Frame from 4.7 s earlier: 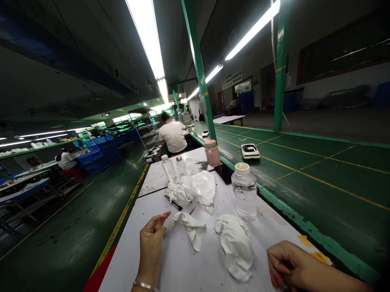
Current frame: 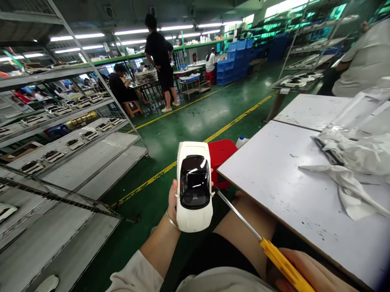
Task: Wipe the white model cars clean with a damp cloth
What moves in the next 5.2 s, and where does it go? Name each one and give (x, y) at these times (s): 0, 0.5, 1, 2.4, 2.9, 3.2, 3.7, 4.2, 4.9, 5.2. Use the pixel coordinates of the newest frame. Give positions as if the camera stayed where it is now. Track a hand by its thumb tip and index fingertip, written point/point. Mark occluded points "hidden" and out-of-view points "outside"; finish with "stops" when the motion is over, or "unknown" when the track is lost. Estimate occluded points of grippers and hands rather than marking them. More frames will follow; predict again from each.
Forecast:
white model car: (194, 186) (193, 177) (298, 167) (336, 159) stops
yellow air blow gun: hidden (265, 267) (278, 232) stops
large white cloth: (381, 209) (381, 209) (381, 209) (381, 209) (381, 209) (381, 209) outside outside (378, 194) outside
left hand: (176, 178)/(200, 168) (177, 168)/(199, 155) (276, 138)/(331, 148) (303, 136)/(355, 137) (303, 136)/(359, 137) (307, 136)/(359, 139) (306, 137)/(370, 143) (307, 139)/(375, 151) (310, 140)/(371, 152) (308, 137)/(368, 145)

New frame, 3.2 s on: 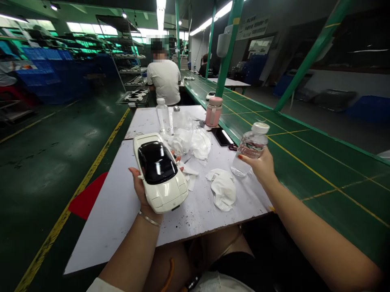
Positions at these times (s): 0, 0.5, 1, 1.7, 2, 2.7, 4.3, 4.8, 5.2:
white model car: (160, 170) (161, 171) (160, 171) (161, 170) (161, 171) (161, 171) (164, 171) (164, 171) (167, 174)
large white cloth: (222, 188) (221, 190) (180, 186) (176, 195) (189, 184) (181, 192) (186, 179) (185, 183) (165, 173)
left hand: (130, 166)/(161, 150) (132, 166)/(165, 151) (135, 166)/(169, 155) (139, 164)/(169, 156) (134, 165)/(166, 152) (135, 165)/(168, 153) (137, 165)/(173, 153) (138, 165)/(174, 153) unknown
right hand: (239, 153)/(251, 140) (225, 191)/(224, 184) (182, 195)/(184, 189) (188, 202)/(178, 203) (201, 187)/(192, 189) (190, 197)/(178, 197) (185, 182)/(182, 180) (197, 184)/(183, 184) (168, 183)/(160, 187)

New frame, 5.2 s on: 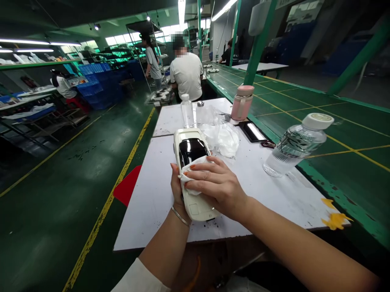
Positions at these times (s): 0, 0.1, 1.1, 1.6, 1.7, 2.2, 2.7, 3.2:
white model car: (195, 172) (196, 173) (206, 183) (213, 182) (212, 182) (211, 186) (205, 175) (197, 172)
large white cloth: (195, 173) (204, 169) (223, 164) (227, 151) (229, 155) (205, 148) (217, 159) (212, 207)
right hand: (198, 184)/(190, 186) (206, 178)/(197, 182) (230, 166)/(216, 165) (236, 154)/(223, 148) (236, 161)/(224, 155) (212, 155)/(199, 157) (220, 163)/(205, 160) (220, 217)/(210, 218)

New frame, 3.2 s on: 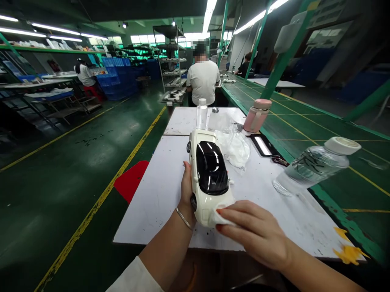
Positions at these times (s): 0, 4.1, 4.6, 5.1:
large white cloth: (224, 214) (288, 201) stops
right hand: (232, 226)/(222, 225) (237, 189)/(239, 193) (234, 185)/(239, 181) (206, 187)/(205, 186)

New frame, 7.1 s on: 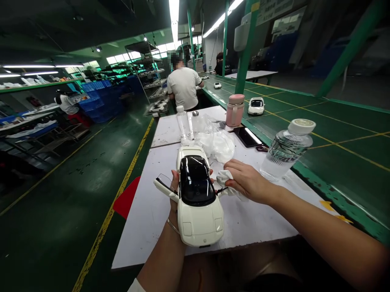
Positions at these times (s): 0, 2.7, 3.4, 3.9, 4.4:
white model car: (198, 193) (189, 177) (184, 182) (187, 184) (189, 185)
small white cloth: (224, 177) (240, 172) stops
right hand: (223, 183)/(226, 185) (222, 170)/(212, 167) (211, 204)/(202, 195) (210, 206)/(202, 200) (209, 218)/(205, 190)

